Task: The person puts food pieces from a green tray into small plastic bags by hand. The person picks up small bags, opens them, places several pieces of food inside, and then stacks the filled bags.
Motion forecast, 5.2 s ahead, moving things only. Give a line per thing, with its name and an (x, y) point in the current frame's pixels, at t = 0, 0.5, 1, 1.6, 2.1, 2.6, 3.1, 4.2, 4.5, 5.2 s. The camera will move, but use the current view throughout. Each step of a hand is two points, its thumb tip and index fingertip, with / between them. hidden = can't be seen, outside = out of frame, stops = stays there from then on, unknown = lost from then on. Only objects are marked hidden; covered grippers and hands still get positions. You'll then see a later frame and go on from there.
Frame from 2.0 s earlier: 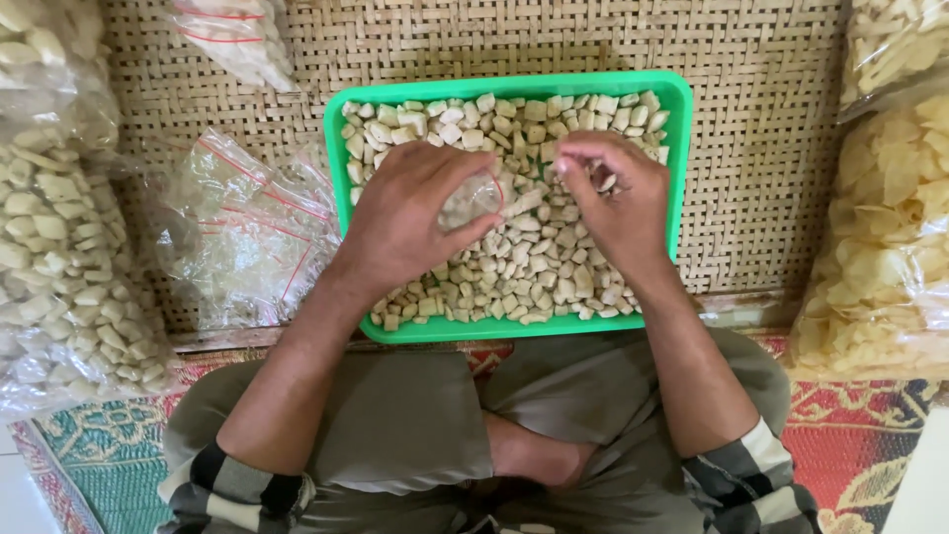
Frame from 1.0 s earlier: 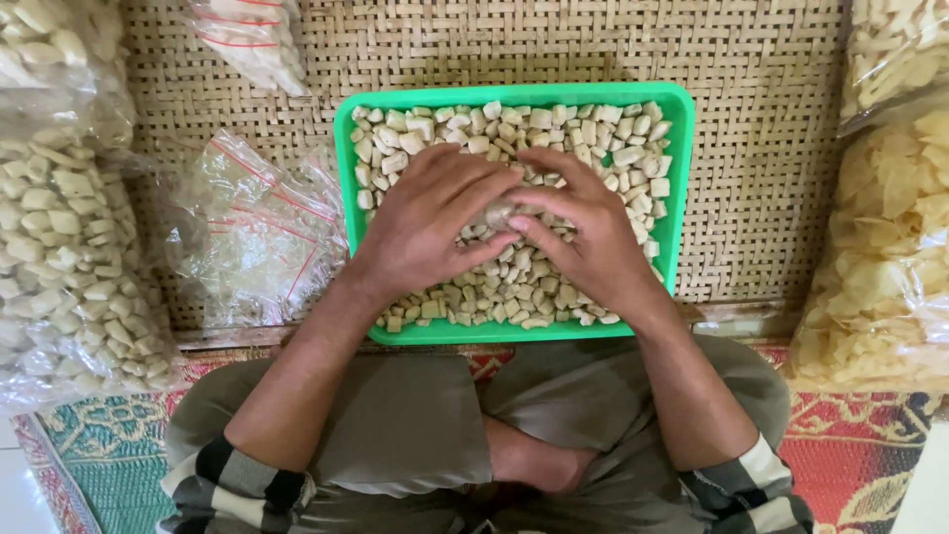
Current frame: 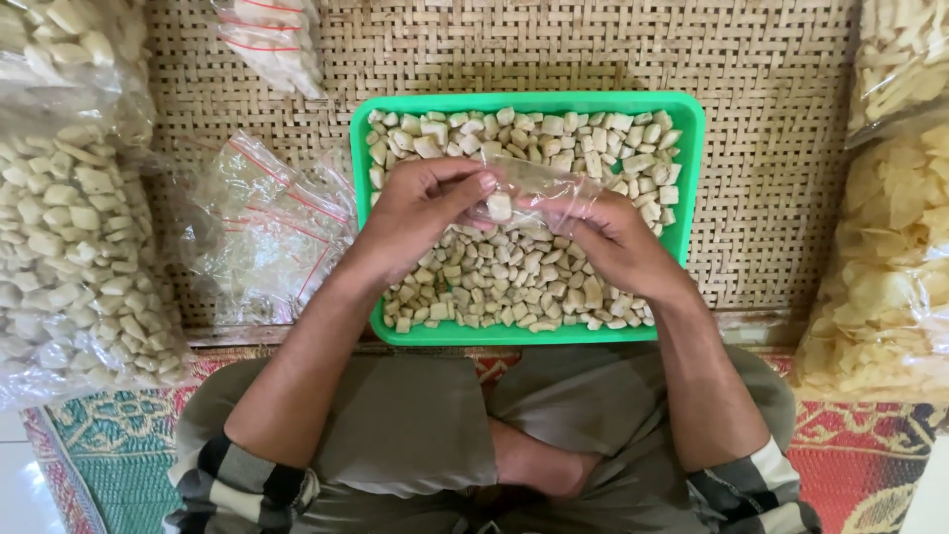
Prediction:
small clear zip bag with red seal: (531, 197) (538, 204) (509, 167) (497, 151) (513, 175) (511, 198) (509, 201) (511, 215) (482, 163) (477, 139)
square beige food piece: (500, 206) (494, 200) (462, 172) (456, 171) (472, 187) (469, 212) (471, 213) (475, 197) (436, 158) (433, 144)
small pale food piece: hidden hidden hidden (611, 196) (595, 174) (548, 191) (536, 205) (477, 231) (449, 191) (443, 170)
left hand: (486, 179)/(497, 171) (504, 212)/(513, 181) (480, 193)/(478, 154) (473, 184)/(466, 159) (487, 207)/(491, 170) (509, 221)/(518, 182) (511, 220)/(518, 184) (507, 209)/(521, 192) (470, 163)/(474, 153) (420, 126)/(446, 126)
right hand: (551, 217)/(526, 202) (548, 224)/(511, 208) (612, 196)/(601, 173) (610, 209)/(611, 196) (597, 188)/(614, 173) (551, 203)/(563, 185) (550, 223)/(558, 210) (549, 222)/(504, 201) (565, 194)/(556, 163) (514, 203)/(511, 191)

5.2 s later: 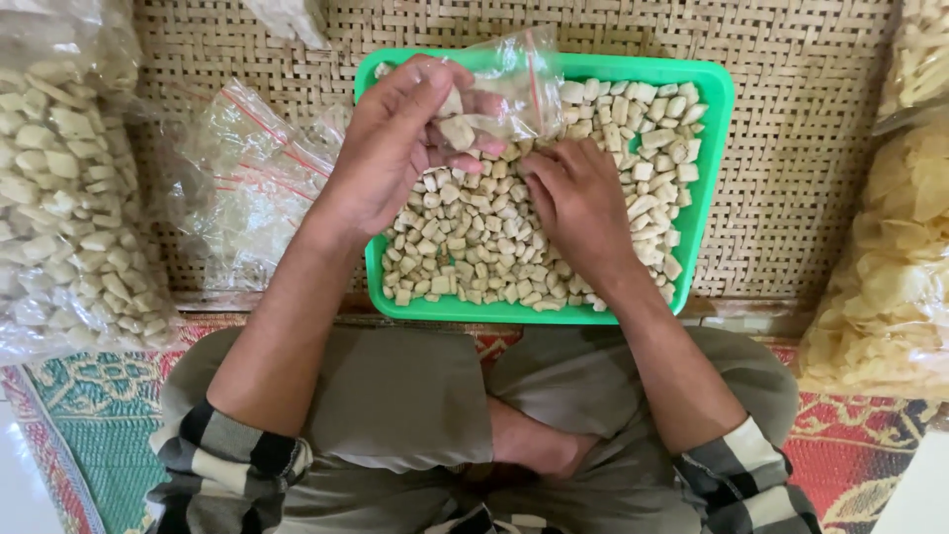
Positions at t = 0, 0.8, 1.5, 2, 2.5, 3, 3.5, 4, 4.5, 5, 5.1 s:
small clear zip bag with red seal: (497, 101) (522, 142) (520, 167) (525, 172) (524, 181) (514, 141) (493, 96) (491, 105) (502, 110) (509, 126) (514, 137)
square beige food piece: (449, 104) (474, 134) (477, 158) (482, 158) (475, 167) hidden hidden hidden hidden hidden hidden
small pale food piece: (458, 133) (484, 174) hidden hidden (488, 202) (478, 176) (470, 141) (468, 150) (474, 154) (480, 167) (484, 174)
oval beige food piece: hidden (574, 147) (534, 154) (518, 148) (511, 158) (488, 124) (460, 78) (466, 93) (472, 95) (483, 113) (490, 121)
rectangular pale food piece: hidden hidden hidden hidden hidden hidden hidden hidden hidden (589, 158) (598, 142)
left hand: (438, 82)/(463, 85) (496, 151)/(504, 129) (516, 174)/(524, 141) (512, 173)/(517, 144) (507, 176)/(508, 144) (488, 145)/(486, 119) (469, 99)/(481, 82) (467, 106)/(479, 93) (476, 116)/(486, 94) (485, 134)/(494, 101) (492, 149)/(504, 110)
right hand: (526, 178)/(524, 165) (583, 168)/(593, 135) (555, 166)/(552, 166) (562, 179)/(529, 156) (559, 187)/(533, 165) (586, 149)/(565, 120) (542, 220)/(527, 183) (560, 187)/(554, 167) (540, 244)/(538, 231) (594, 176)/(595, 146) (608, 162)/(616, 126)

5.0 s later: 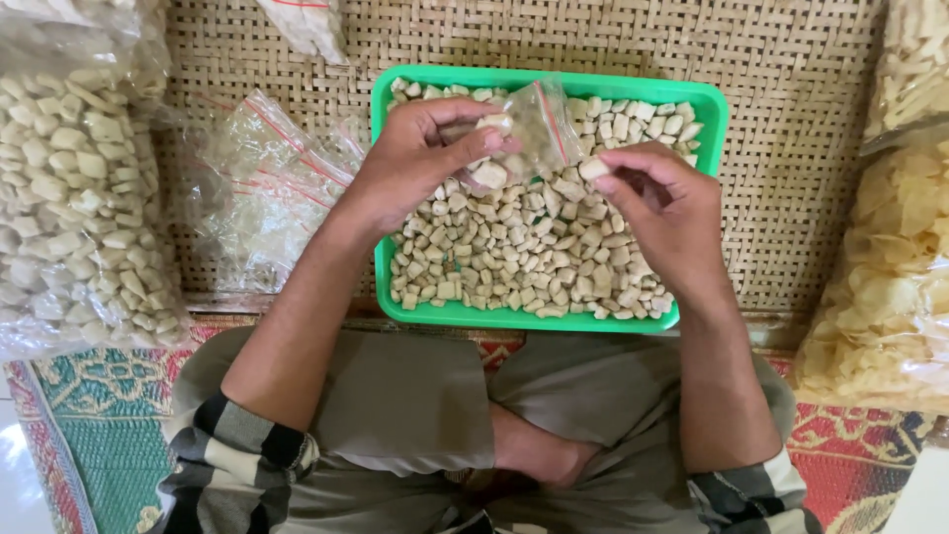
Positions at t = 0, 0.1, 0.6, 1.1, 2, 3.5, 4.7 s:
small clear zip bag with red seal: (519, 136) (523, 147) (531, 184) (530, 193) (533, 207) (517, 146) (520, 165)
small pale food piece: (489, 175) (493, 181) (507, 206) (500, 215) (496, 218) (482, 181) (487, 191)
oval beige food piece: (494, 123) (501, 131) (521, 162) (520, 170) (524, 184) (492, 133) (500, 151)
rectangular pale food piece: (595, 169) (604, 154) (557, 186) (546, 199) (522, 223) (511, 178) (515, 190)
left hand: (496, 143)/(505, 112) (502, 158)/(513, 121) (522, 183)/(529, 157) (521, 186)/(527, 164) (523, 195)/(530, 176) (501, 158)/(505, 126) (509, 170)/(516, 147)
right hand: (600, 186)/(600, 158) (613, 173)/(621, 139) (563, 185)/(563, 173) (562, 207)/(568, 192) (561, 228)/(540, 223) (564, 203)/(562, 184) (609, 174)/(609, 157)

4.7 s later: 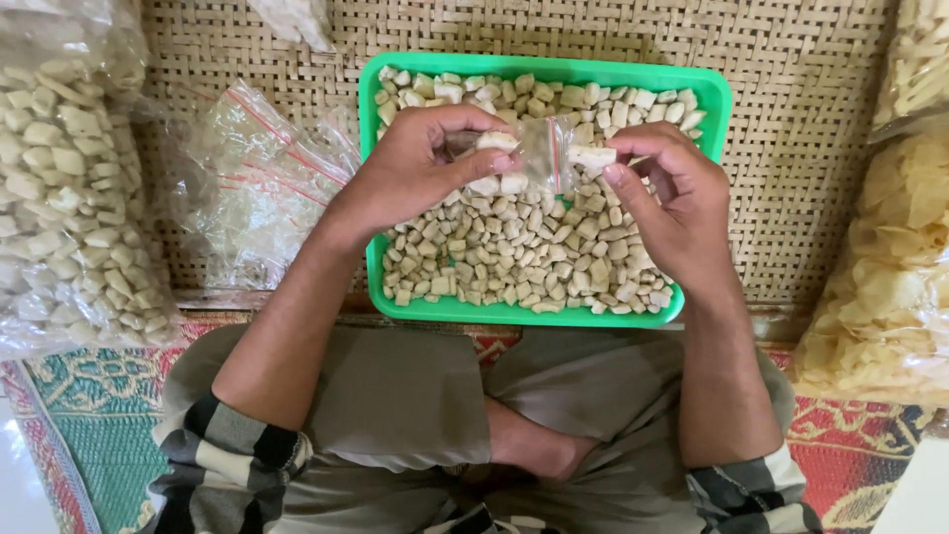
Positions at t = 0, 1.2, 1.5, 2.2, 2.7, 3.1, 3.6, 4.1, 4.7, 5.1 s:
small clear zip bag with red seal: (517, 157) (531, 177) (528, 181) (516, 165) (505, 137) (510, 140) (511, 144) (517, 157) (519, 177) (520, 181)
small pale food piece: (483, 184) (498, 202) (495, 203) hidden hidden (475, 173) (476, 181) (479, 187) (489, 205) (487, 205)
oval beige food piece: (497, 142) (511, 158) (504, 157) (491, 151) (477, 129) (485, 133) (482, 139) (492, 150) (498, 162) (497, 162)
rectangular pale food piece: (513, 182) (525, 198) (523, 202) (512, 191) (504, 168) (507, 169) (509, 177) (511, 186) (520, 201) (517, 207)
long beige food piece: (592, 156) (534, 179) (525, 183) (513, 171) (503, 145) (503, 147) (503, 157) (506, 166) hidden hidden
large beige food piece: hidden hidden hidden hidden hidden hidden hidden (593, 143) (542, 168) (536, 170)
left hand: (506, 163)/(514, 137) (516, 172)/(524, 154) (513, 172)/(526, 156) (503, 185)/(514, 134) (495, 163)/(501, 111) (479, 120)/(497, 117) (472, 108)/(504, 120) (490, 128)/(510, 123) (513, 183)/(523, 147) (514, 182)/(522, 148)
right hand: (610, 166)/(609, 147) (558, 182)/(553, 171) (553, 181)/(545, 177) (584, 169)/(573, 157) (550, 211)/(552, 174) (564, 206)/(566, 174) (564, 195)/(568, 177) (611, 162)/(614, 136) (553, 172)/(563, 160) (561, 194)/(569, 166)

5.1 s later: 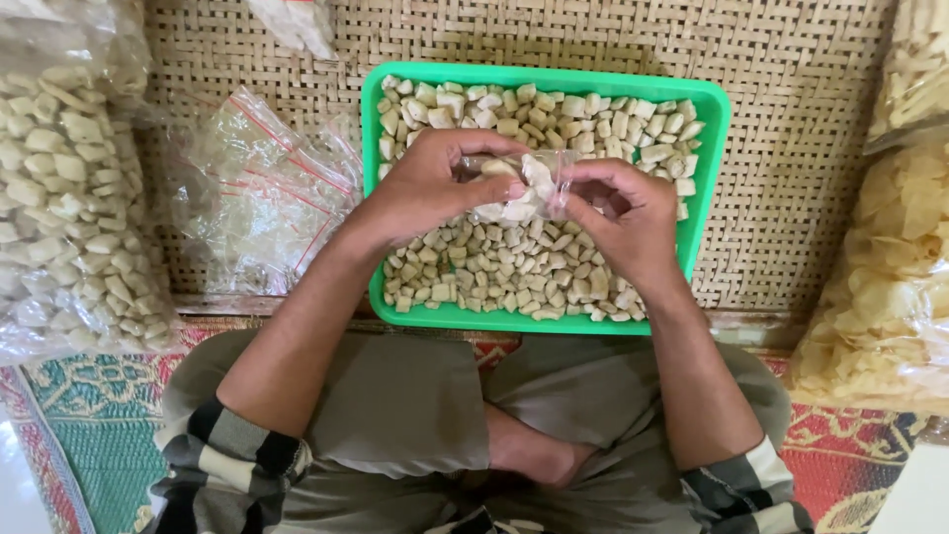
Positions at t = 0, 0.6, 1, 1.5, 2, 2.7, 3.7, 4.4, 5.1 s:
small clear zip bag with red seal: (520, 187) (525, 190) (524, 183) (529, 193) (528, 198) (532, 203) (512, 167) (505, 138) (506, 134)
left hand: (515, 188)/(523, 154) (515, 191)/(522, 164) (511, 186)/(518, 165) (508, 195)/(521, 176) (517, 190)/(528, 175) (516, 198)/(531, 177) (504, 162)/(511, 155) (487, 146)/(499, 133) (488, 142)/(501, 130)
right hand: (561, 200)/(569, 172) (562, 191)/(568, 172) (560, 185)/(568, 178) (563, 187)/(568, 178) (550, 199)/(559, 182) (565, 193)/(570, 182) (591, 156)/(592, 147) (558, 213)/(553, 184) (557, 218)/(556, 198)

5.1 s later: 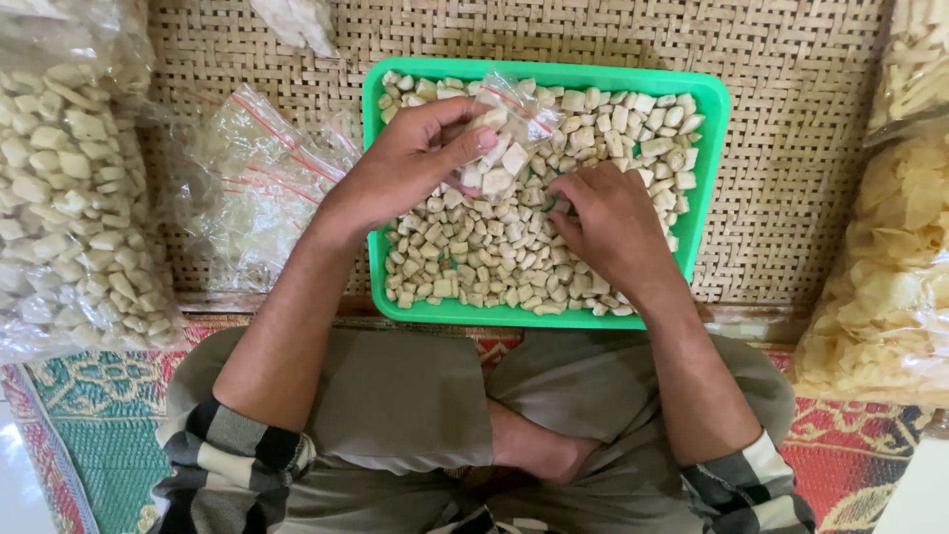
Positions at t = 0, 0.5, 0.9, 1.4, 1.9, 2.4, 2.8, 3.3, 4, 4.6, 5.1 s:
small clear zip bag with red seal: (507, 133) (508, 135) (502, 125) (498, 119) (501, 126) (505, 149) (513, 187) (516, 197) (510, 199) (489, 176) (489, 174)
left hand: (490, 141)/(502, 130) (489, 142)/(499, 137) (482, 135)/(496, 123) (477, 126)/(490, 119) (481, 132)/(492, 133) (489, 157)/(504, 130) (504, 193)/(516, 184) (511, 197)/(523, 183) (520, 202)/(523, 186) (489, 173)/(506, 147) (488, 173)/(508, 146)
right hand: (558, 217)/(557, 197) (561, 221)/(552, 194) (518, 227)/(512, 201) (476, 248)/(467, 220) (448, 287)/(444, 278) (583, 201)/(586, 167) (581, 194)/(580, 158) (583, 201)/(552, 188) (549, 208)/(536, 191) (570, 201)/(563, 190) (568, 194)/(566, 186)

